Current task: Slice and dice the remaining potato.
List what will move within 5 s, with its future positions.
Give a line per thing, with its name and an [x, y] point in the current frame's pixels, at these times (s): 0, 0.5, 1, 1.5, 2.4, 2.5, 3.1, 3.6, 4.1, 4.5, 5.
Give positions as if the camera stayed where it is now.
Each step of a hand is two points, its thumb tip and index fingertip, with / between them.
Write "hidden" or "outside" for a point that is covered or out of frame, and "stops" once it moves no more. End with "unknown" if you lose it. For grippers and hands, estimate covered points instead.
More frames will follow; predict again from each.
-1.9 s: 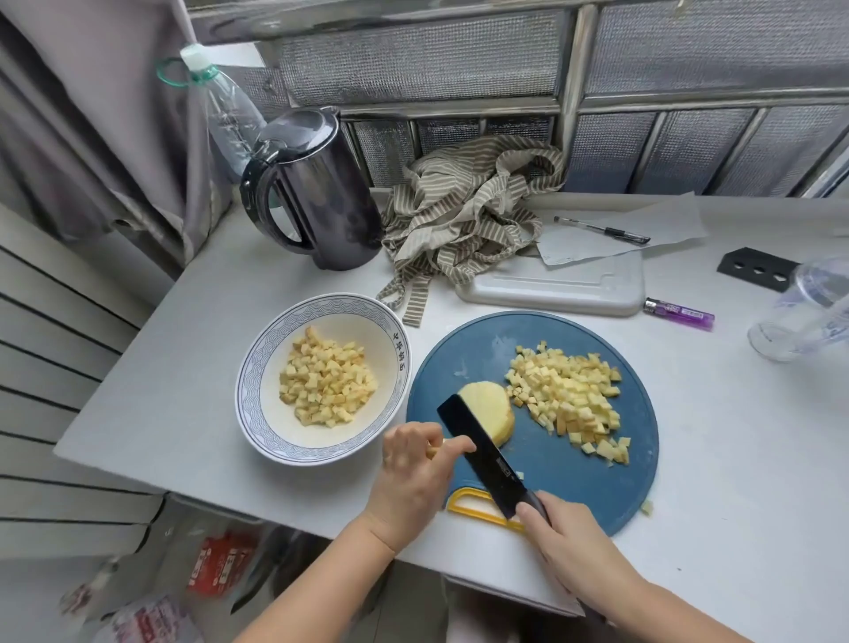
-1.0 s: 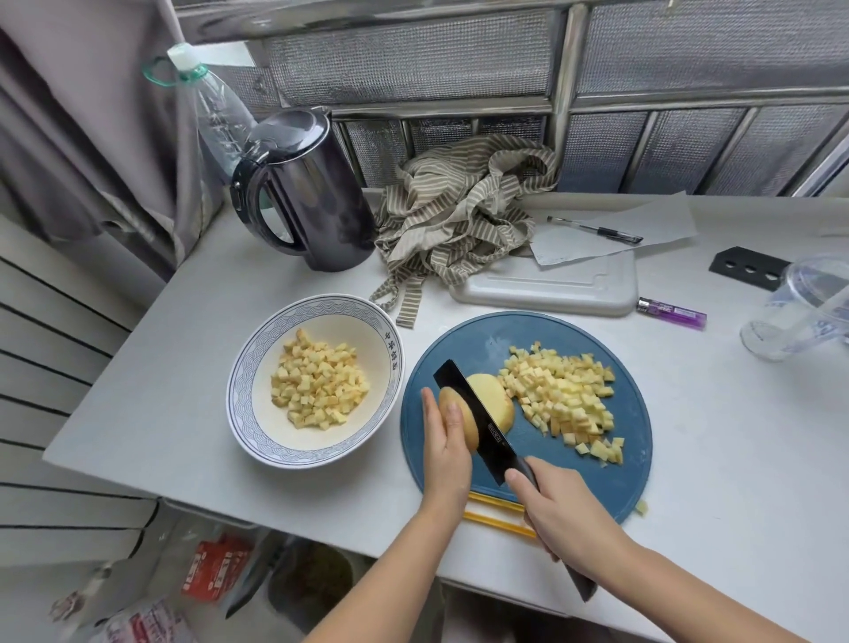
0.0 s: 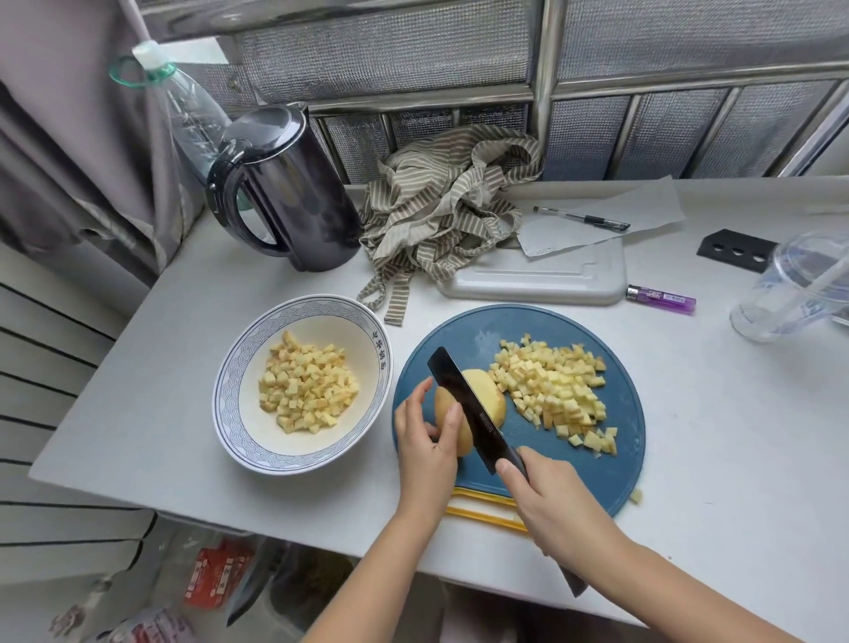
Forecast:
black kitchen knife: [488, 437] [501, 448] [491, 441] [492, 450] [493, 461] [491, 463] [464, 434] [451, 444] [451, 432] [455, 428] [480, 437]
cut potato piece: [452, 419] [434, 438] [426, 441] [447, 429] [449, 424] [448, 425] [447, 426] [438, 437] stops
left hand: [453, 403]/[436, 379] [436, 473]/[434, 423] [424, 412]/[420, 452] [429, 394]/[445, 437] [428, 395]/[439, 433] [427, 395]/[438, 435] [434, 397]/[435, 434] [427, 415]/[423, 446] [432, 412]/[428, 444] [433, 410]/[431, 444] [425, 415]/[427, 449]
right hand: [497, 457]/[508, 488] [508, 461]/[519, 493] [502, 458]/[514, 490] [496, 473]/[515, 487] [492, 472]/[509, 485] [489, 473]/[506, 485] [466, 451]/[476, 454] [454, 455]/[464, 451] [456, 449]/[467, 453] [462, 447]/[473, 458] [489, 455]/[502, 482]

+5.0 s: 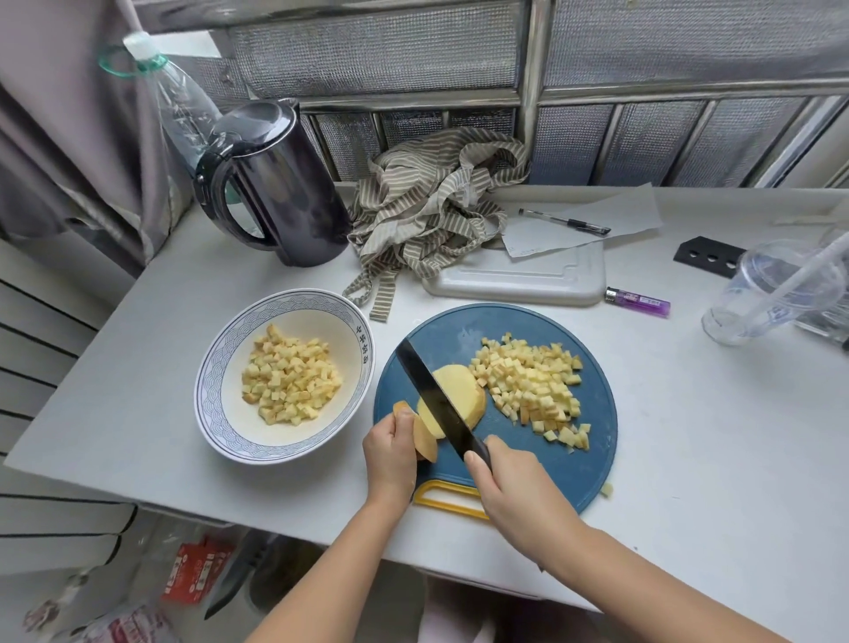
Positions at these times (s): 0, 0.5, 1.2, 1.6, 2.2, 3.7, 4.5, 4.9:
black kitchen knife: [456, 430] [446, 449] [450, 443] [448, 460] [451, 450] [429, 428] [442, 445] [433, 447]
left hand: [404, 408]/[406, 441] [406, 410]/[405, 443] [405, 394]/[418, 438] [395, 409]/[416, 439] [406, 399]/[422, 432] [424, 423]/[424, 438] [406, 415]/[413, 440] [412, 424]/[416, 453]
right hand: [465, 447]/[476, 473] [455, 466]/[467, 480] [459, 466]/[477, 483] [453, 486]/[465, 489] [453, 470]/[469, 479] [440, 447]/[449, 454] [455, 473]/[464, 486] [441, 469]/[448, 475]

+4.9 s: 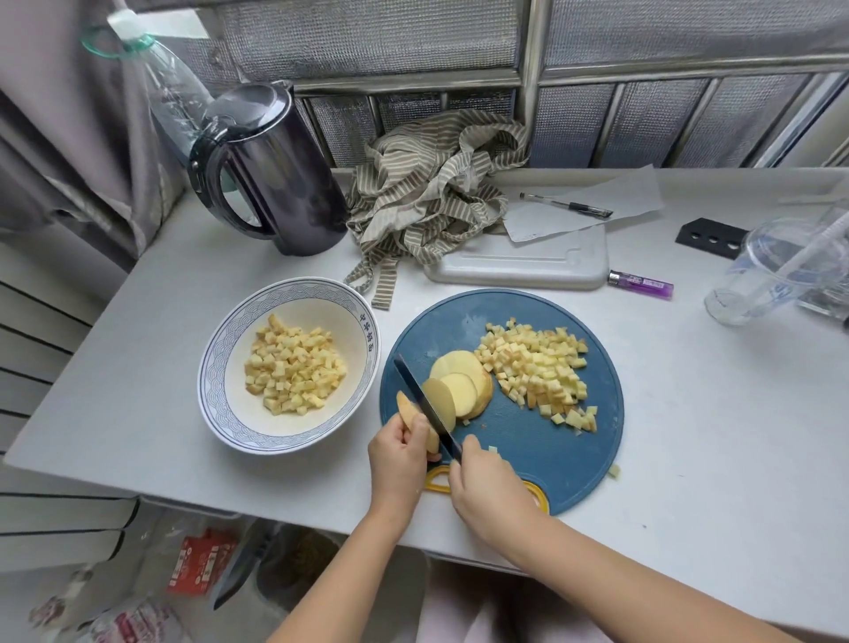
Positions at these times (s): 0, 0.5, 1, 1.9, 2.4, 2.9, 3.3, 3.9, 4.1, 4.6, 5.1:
black kitchen knife: [442, 432] [451, 429] [453, 424] [462, 410] [466, 398] [468, 401] [466, 394] [461, 405] [460, 407] [446, 405] [470, 422]
cut potato piece: [417, 420] [422, 406] [426, 404] [440, 399] [440, 401] [440, 400] [437, 397] [425, 410] [425, 411] [419, 408] [437, 413]
left hand: [419, 410]/[424, 439] [418, 389]/[424, 426] [411, 377]/[425, 418] [431, 372]/[435, 409] [430, 372]/[434, 400] [433, 370]/[434, 395] [443, 382]/[430, 413] [429, 440]/[411, 424] [426, 442]/[413, 423] [427, 416]/[425, 413] [448, 411]/[437, 433]
right hand: [450, 454]/[457, 460] [462, 457]/[471, 471] [464, 456]/[474, 472] [472, 440]/[480, 459] [474, 422]/[482, 435] [478, 426]/[489, 439] [477, 420]/[488, 429] [472, 410]/[486, 445] [475, 412]/[489, 448] [462, 418]/[478, 454] [485, 436]/[499, 473]

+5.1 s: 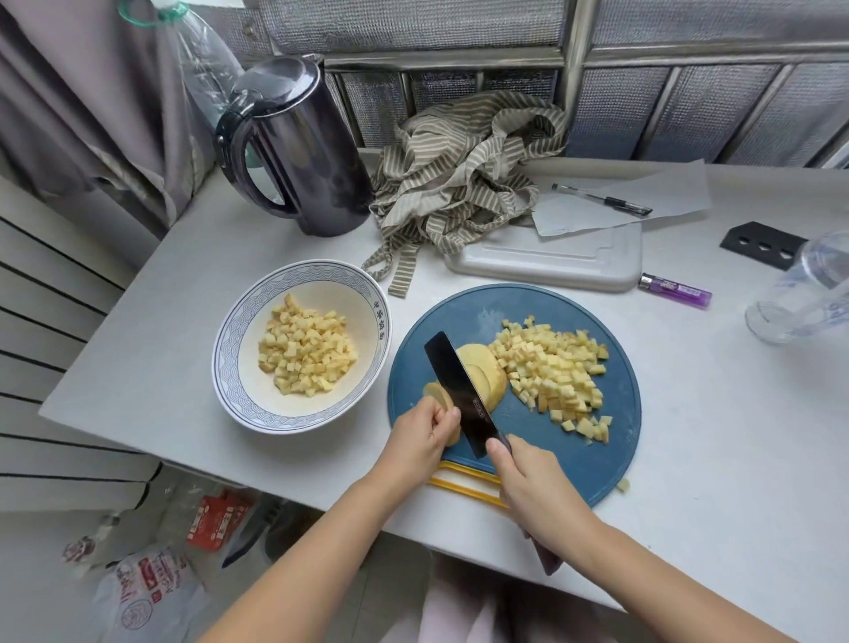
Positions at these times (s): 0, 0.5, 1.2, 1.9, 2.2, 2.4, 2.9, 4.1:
black kitchen knife: [475, 422] [475, 416] [479, 426] [482, 426] [473, 416] [466, 417] [490, 382] [499, 319]
cut potato piece: [443, 408] [439, 402] [440, 401] [437, 403] [437, 402] [437, 402] [479, 353] [490, 303]
left hand: [455, 407]/[441, 429] [459, 406]/[445, 431] [459, 407]/[446, 430] [458, 409]/[446, 428] [458, 403]/[447, 429] [449, 388]/[445, 427] [472, 365]/[486, 372] [483, 321]/[493, 318]
right hand: [489, 437]/[500, 476] [488, 429]/[501, 463] [491, 439]/[507, 477] [495, 435]/[513, 468] [485, 425]/[501, 459] [482, 438]/[502, 474] [511, 407]/[530, 434] [500, 330]/[518, 348]

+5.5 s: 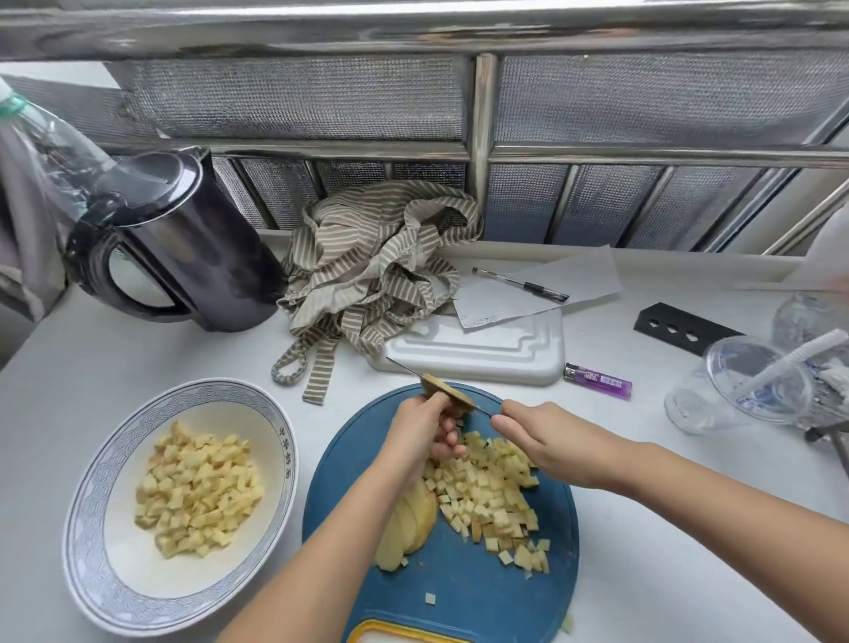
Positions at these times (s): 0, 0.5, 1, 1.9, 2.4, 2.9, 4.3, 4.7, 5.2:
black kitchen knife: [471, 407] [464, 412] [467, 425] [501, 371] [487, 424] [505, 452] [534, 424] [552, 439] [551, 460]
cut potato piece: [447, 392] [444, 397] [439, 409] [469, 406] [469, 406] [469, 406] [469, 406] [482, 405] [418, 468]
small round potato end slice: [403, 525] [403, 525] [403, 525] [403, 525] [403, 525] [395, 531] hidden [396, 410] [396, 410]
thin potato wedge: hidden hidden hidden [400, 410] [358, 546] [361, 501] stops
left hand: [455, 402]/[464, 412] [453, 409]/[469, 417] [442, 420]/[462, 434] [422, 412]/[420, 426] [373, 521]/[371, 527] [375, 549]/[418, 485] [451, 390]/[425, 375] [495, 425]/[458, 384] [415, 462]/[415, 457]
right hand: [490, 417]/[519, 441] [484, 423]/[513, 441] [498, 441]/[529, 452] [524, 388]/[546, 418] [508, 445]/[533, 480] [522, 472]/[538, 509] [551, 446]/[558, 485] [568, 460]/[575, 501] [566, 483]/[567, 528]

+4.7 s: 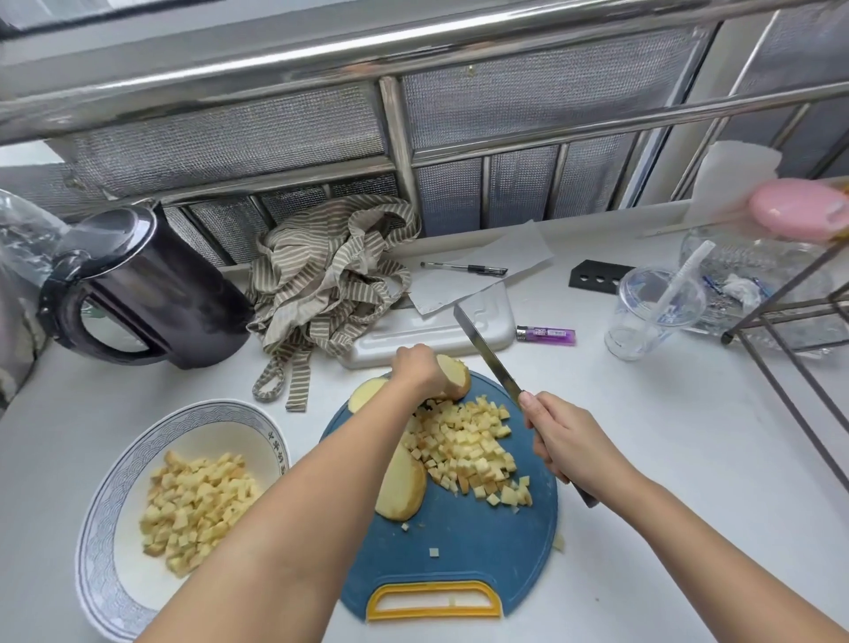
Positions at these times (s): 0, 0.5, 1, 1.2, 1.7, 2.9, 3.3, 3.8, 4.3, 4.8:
black kitchen knife: [505, 381] [506, 396] [471, 422] [468, 421] [466, 410] [454, 431] [452, 431] [450, 426] [462, 419] [467, 423]
cut potato piece: [450, 377] [397, 433] [394, 473] [398, 479] [391, 484] [391, 484] [391, 484] [391, 484] [401, 477] [388, 480]
small round potato end slice: [369, 395] [369, 395] [369, 395] [369, 395] [377, 394] [387, 469] [387, 478] [393, 477] [398, 470] [386, 472]
left hand: [463, 391]/[426, 364] [395, 430]/[394, 426] [410, 497]/[401, 438] [412, 512]/[406, 445] [381, 414]/[373, 378] [377, 456]/[376, 426] [385, 513]/[391, 438] [381, 500]/[404, 439] [429, 509]/[386, 427] [411, 487]/[363, 448]
right hand: [520, 393]/[536, 429] [521, 411]/[531, 450] [487, 435]/[501, 473] [482, 436]/[498, 474] [478, 423]/[489, 461] [459, 448]/[474, 479] [455, 450]/[469, 482] [455, 445]/[468, 478] [463, 436]/[473, 468] [470, 440]/[484, 472]

